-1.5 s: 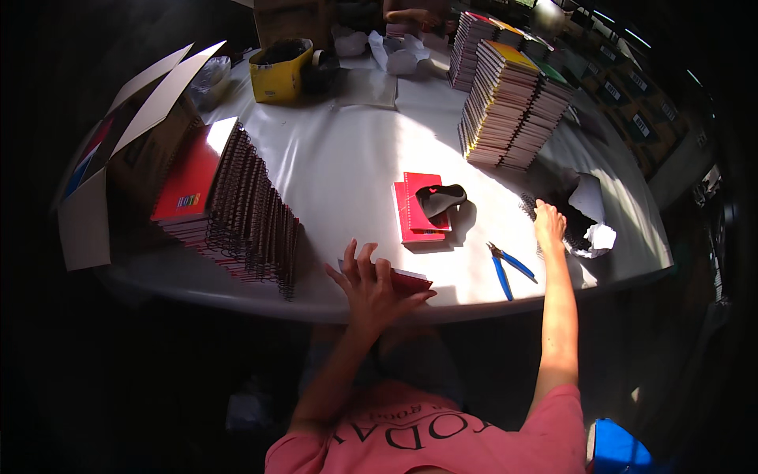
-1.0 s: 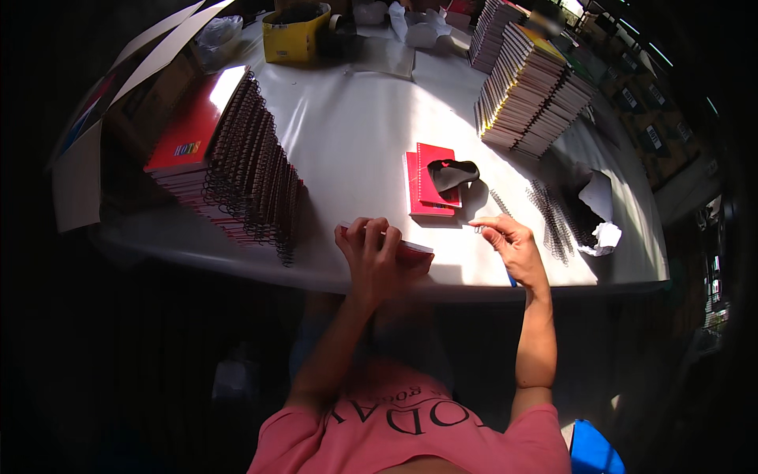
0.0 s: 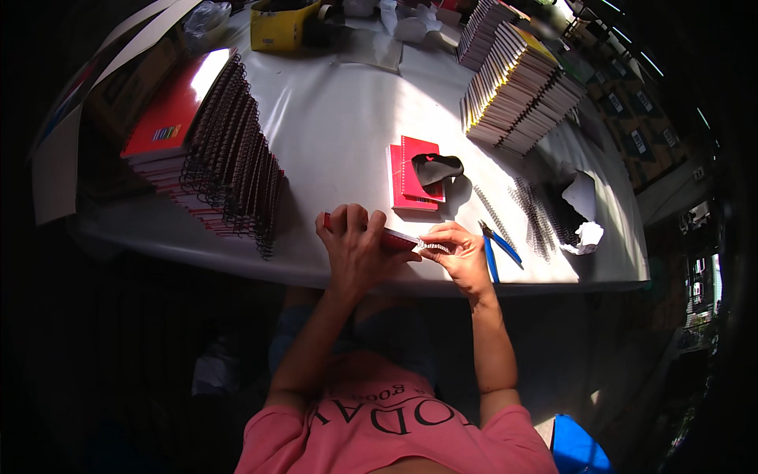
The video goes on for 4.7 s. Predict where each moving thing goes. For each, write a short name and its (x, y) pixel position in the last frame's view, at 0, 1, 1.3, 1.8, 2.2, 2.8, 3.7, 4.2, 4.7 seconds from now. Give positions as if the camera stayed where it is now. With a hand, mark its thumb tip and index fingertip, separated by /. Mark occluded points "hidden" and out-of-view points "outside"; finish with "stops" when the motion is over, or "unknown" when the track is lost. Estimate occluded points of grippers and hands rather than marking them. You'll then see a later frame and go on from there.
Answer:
small red notebook: (379, 237) (385, 252) (385, 255) (390, 249) (390, 250) (388, 253) (384, 233) (387, 215) (353, 190)
dark gray rubber pad: (436, 168) (446, 159) (429, 250) (450, 251) (413, 229) (380, 223) (423, 175) stops
blue-handled pliers: (495, 246) (495, 246) (495, 246) (495, 246) (495, 246) (495, 246) (423, 262) (397, 283) (422, 226)
black spiral coil: (437, 248) (435, 270) (431, 274) (439, 269) (424, 263) (403, 256) (396, 224) (403, 213) (366, 151)
left hand: (413, 253)/(376, 225) (405, 266)/(380, 241) (403, 267)/(377, 242) (399, 257)/(373, 235) (396, 254)/(357, 211) (394, 259)/(352, 210) (383, 243)/(373, 230) (382, 241)/(373, 237) (303, 217)/(282, 197)
right hand: (423, 252)/(420, 236) (455, 172)/(453, 156) (441, 264)/(434, 248) (442, 248)/(430, 243) (429, 243)/(414, 230) (399, 226)/(381, 215) (414, 277)/(418, 248) (415, 281)/(394, 260) (408, 228)/(413, 195)

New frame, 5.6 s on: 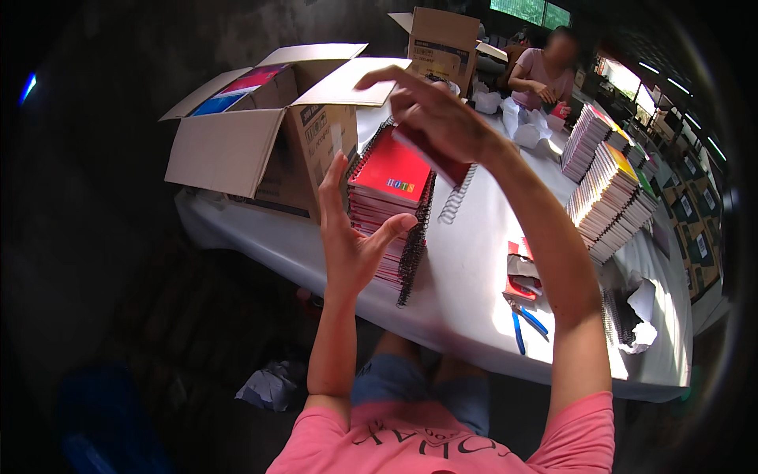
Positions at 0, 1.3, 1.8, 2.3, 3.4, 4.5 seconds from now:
small red notebook: (436, 154) (396, 159) stops
small red notebook: (529, 251) (563, 236) (514, 305) (493, 318) (479, 305) (489, 312)
black spiral coil: (461, 190) (421, 173) stops
black spiral coil: (575, 304) (575, 304) (581, 288) (585, 277) (529, 317) (537, 335)
left hand: (412, 218)/(338, 156) (503, 303)/(510, 278) (489, 301)/(510, 282) (486, 321)/(508, 301) (500, 317)/(493, 294) (505, 324)/(487, 302)
right hand: (409, 122)/(366, 88) (563, 237)/(570, 226) (565, 282)/(578, 260) (585, 291)/(587, 268) (515, 320)/(519, 307) (535, 295)/(533, 280)

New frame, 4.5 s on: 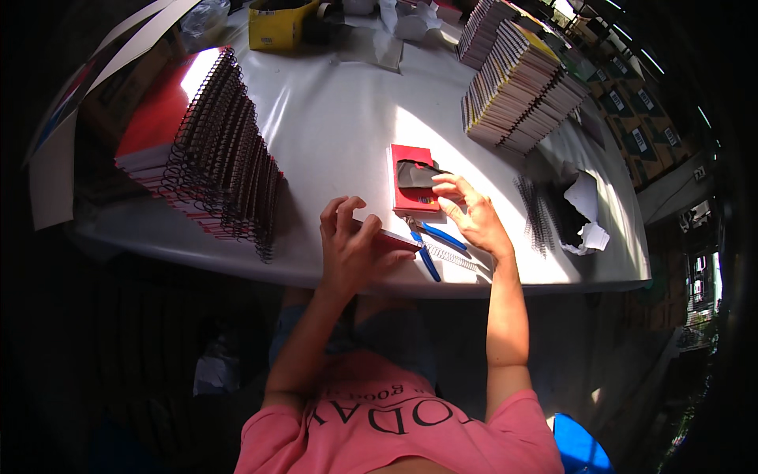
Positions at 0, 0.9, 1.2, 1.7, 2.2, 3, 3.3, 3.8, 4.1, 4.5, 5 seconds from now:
small red notebook: (381, 241) (382, 234) (381, 234) (386, 243) (386, 242) (378, 227) (381, 229) (375, 224) (367, 227) (384, 227) (381, 205)
dark gray rubber pad: (423, 175) (414, 265) (409, 244) (408, 214) (403, 239) (423, 158) stops
blue-handled pliers: (429, 243) (429, 243) (429, 243) (429, 243) (429, 243) (444, 243) (459, 249) (401, 259) (395, 270) (451, 254) (484, 254)
black spiral coil: (454, 258) (452, 281) (430, 269) (428, 258) (423, 258) (390, 212) (391, 211) (385, 212) (383, 209) (388, 204) (378, 150)
left hand: (408, 251)/(377, 228) (408, 256)/(376, 229) (403, 251)/(373, 222) (395, 248)/(360, 210) (393, 246)/(353, 198) (359, 220)/(321, 184) (357, 221)/(314, 189) (364, 229)/(309, 193) (361, 236)/(316, 203) (351, 219)/(298, 194) (297, 272)/(216, 237)
right hand: (442, 207)/(436, 188) (435, 251)/(420, 236) (426, 241)/(415, 231) (417, 228)/(405, 214) (408, 227)/(392, 212) (436, 255)/(453, 228) (458, 266)/(468, 237) (389, 275)/(389, 240) (390, 278)/(382, 249) (442, 262)/(446, 236) (426, 173)/(422, 139)

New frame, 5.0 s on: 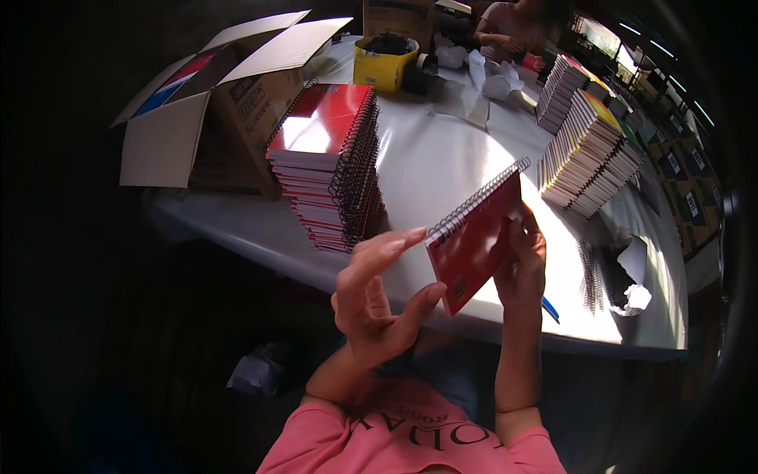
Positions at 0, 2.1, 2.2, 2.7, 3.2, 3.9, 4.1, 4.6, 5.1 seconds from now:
small red notebook: (476, 243) (307, 115) stops
small red notebook: hidden (481, 182) (469, 166) (463, 279) (473, 283) (462, 284) (464, 286) (470, 289) (470, 291)
dark gray rubber pad: (505, 211) (505, 211) (505, 211) (505, 211) (505, 211) (505, 211) (505, 211) (505, 211) (474, 213)
black spiral coil: (477, 199) (344, 124) stops
black spiral coil: hidden hidden hidden (595, 271) (507, 293) (509, 296) (511, 294) (508, 300) (516, 307)
left hand: (424, 276)/(373, 236) (463, 193)/(462, 177) (450, 176)/(451, 160) (436, 284)/(445, 261) (496, 305)/(475, 263) (483, 297)/(466, 270) (486, 296)/(470, 275) (489, 302)/(474, 267) (484, 298)/(471, 275)

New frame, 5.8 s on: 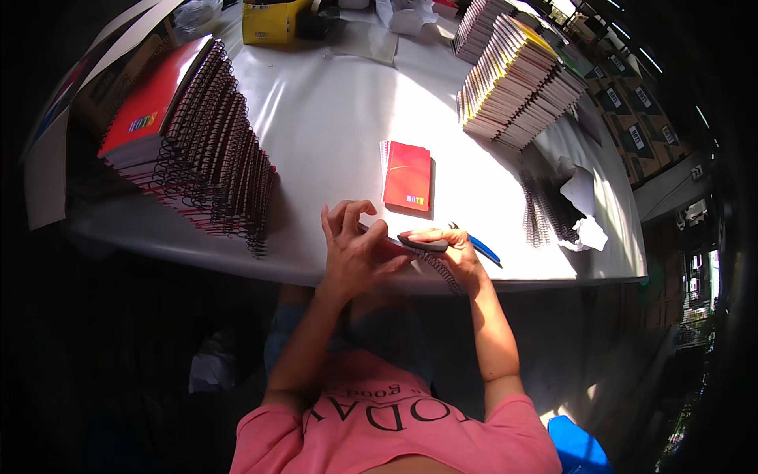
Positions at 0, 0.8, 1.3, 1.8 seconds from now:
dark gray rubber pad: (424, 243) (445, 244) (394, 242) (378, 214)
black spiral coil: (441, 269) (430, 265) (430, 270) (401, 249)
left hand: (406, 258)/(379, 237) (392, 249)/(359, 221) (393, 244)/(352, 210) (387, 244)/(349, 207)
right hand: (424, 249)/(411, 239) (437, 248)/(424, 233) (410, 239)/(391, 230) (401, 223)/(380, 211)

